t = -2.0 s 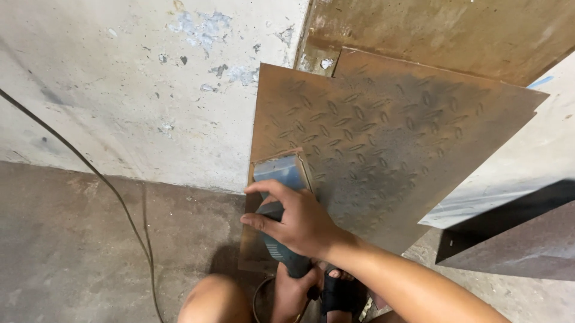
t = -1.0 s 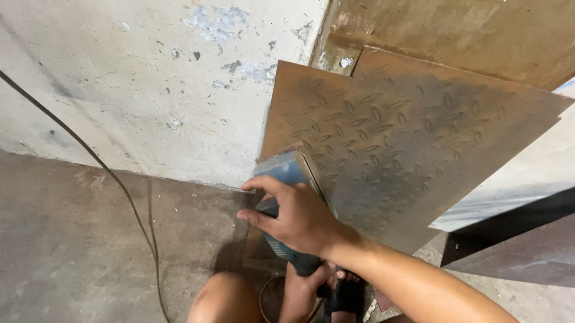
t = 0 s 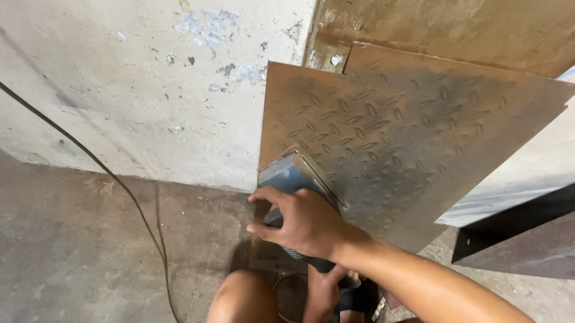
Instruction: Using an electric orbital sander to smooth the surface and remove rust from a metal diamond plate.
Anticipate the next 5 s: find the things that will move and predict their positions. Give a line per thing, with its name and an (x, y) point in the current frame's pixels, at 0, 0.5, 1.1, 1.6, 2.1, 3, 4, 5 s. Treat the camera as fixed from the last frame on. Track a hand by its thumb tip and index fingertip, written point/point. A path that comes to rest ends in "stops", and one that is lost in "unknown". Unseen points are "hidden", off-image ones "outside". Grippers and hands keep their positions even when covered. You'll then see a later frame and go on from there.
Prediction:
blue electric orbital sander: (297, 203) (299, 201) (298, 213) (276, 206) (276, 213) (279, 203) (276, 201) (282, 203)
left hand: (351, 257)/(346, 265) (348, 258)/(343, 262) (348, 267)/(343, 279) (323, 257)/(316, 259) (325, 262)/(324, 273) (325, 260)/(312, 237) (323, 265)/(323, 250) (323, 275)/(331, 268)
right hand: (250, 232)/(250, 198) (248, 228)/(248, 196) (255, 244)/(256, 211) (225, 237)/(226, 204) (225, 245)/(227, 213) (230, 237)/(231, 204) stops

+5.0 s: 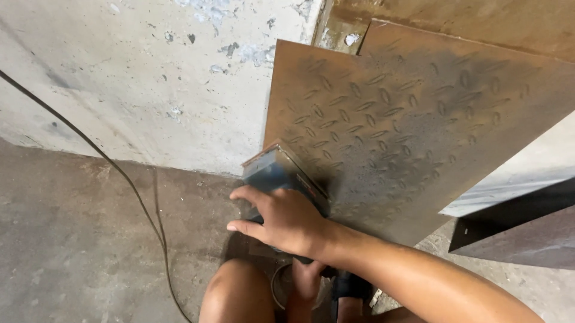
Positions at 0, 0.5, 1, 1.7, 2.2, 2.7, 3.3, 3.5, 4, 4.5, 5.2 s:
blue electric orbital sander: (284, 194) (282, 195) (284, 198) (316, 192) (371, 178) (412, 171) (410, 156) (405, 151) (369, 161) (343, 154) (364, 147)
left hand: (323, 266)/(331, 259) (323, 263)/(325, 243) (324, 255)/(324, 241) (341, 248)/(325, 225) (371, 241)/(358, 240) (397, 235)/(382, 244) (398, 229)/(376, 239) (402, 229)/(376, 239) (373, 234)/(349, 241) (350, 232)/(326, 237) (369, 226)/(346, 231)
right hand: (232, 228)/(234, 197) (230, 228)/(232, 198) (234, 230)/(237, 202) (286, 216)/(296, 213) (371, 185)/(378, 191) (436, 161)/(432, 173) (472, 134)/(437, 145) (474, 128)/(436, 141) (411, 146)/(382, 157) (364, 139)/(346, 155) (407, 120)/(381, 136)

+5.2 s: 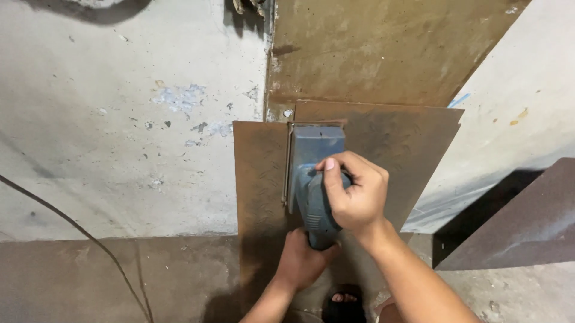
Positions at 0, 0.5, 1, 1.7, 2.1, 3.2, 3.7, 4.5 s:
blue electric orbital sander: (316, 181) (351, 178) (341, 177) (345, 187) (365, 185) (379, 190) (378, 177) (401, 194)
left hand: (339, 245)/(321, 253) (367, 240)/(354, 248) (357, 242)/(345, 247) (367, 249)/(350, 259) (379, 247)/(363, 252) (396, 253)/(384, 260) (396, 239)/(377, 248) (419, 255)/(408, 257)
right hand: (331, 159)/(321, 171) (386, 153)/(372, 166) (367, 153)/(356, 164) (364, 169)/(357, 178) (390, 163)/(379, 173) (407, 171)/(396, 174) (410, 153)/(395, 163) (442, 176)/(422, 185)

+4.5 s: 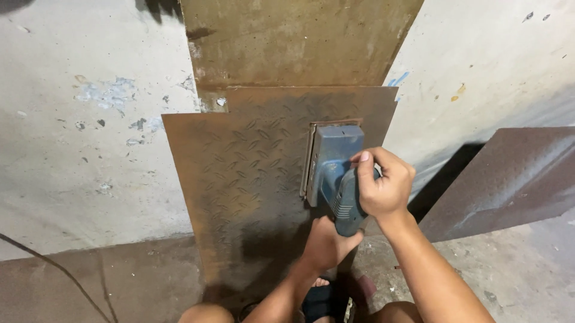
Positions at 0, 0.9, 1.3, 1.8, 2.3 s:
blue electric orbital sander: (338, 175) (317, 185) (329, 190) (336, 179) (298, 191)
left hand: (362, 232)/(353, 235) (348, 239)/(339, 245) (352, 247)/(344, 251) (356, 238)/(342, 245) (326, 246)/(322, 246)
right hand: (366, 152)/(353, 163) (331, 171)/(327, 178) (346, 175)/(345, 185) (360, 159)/(352, 166) (304, 176)/(307, 185)

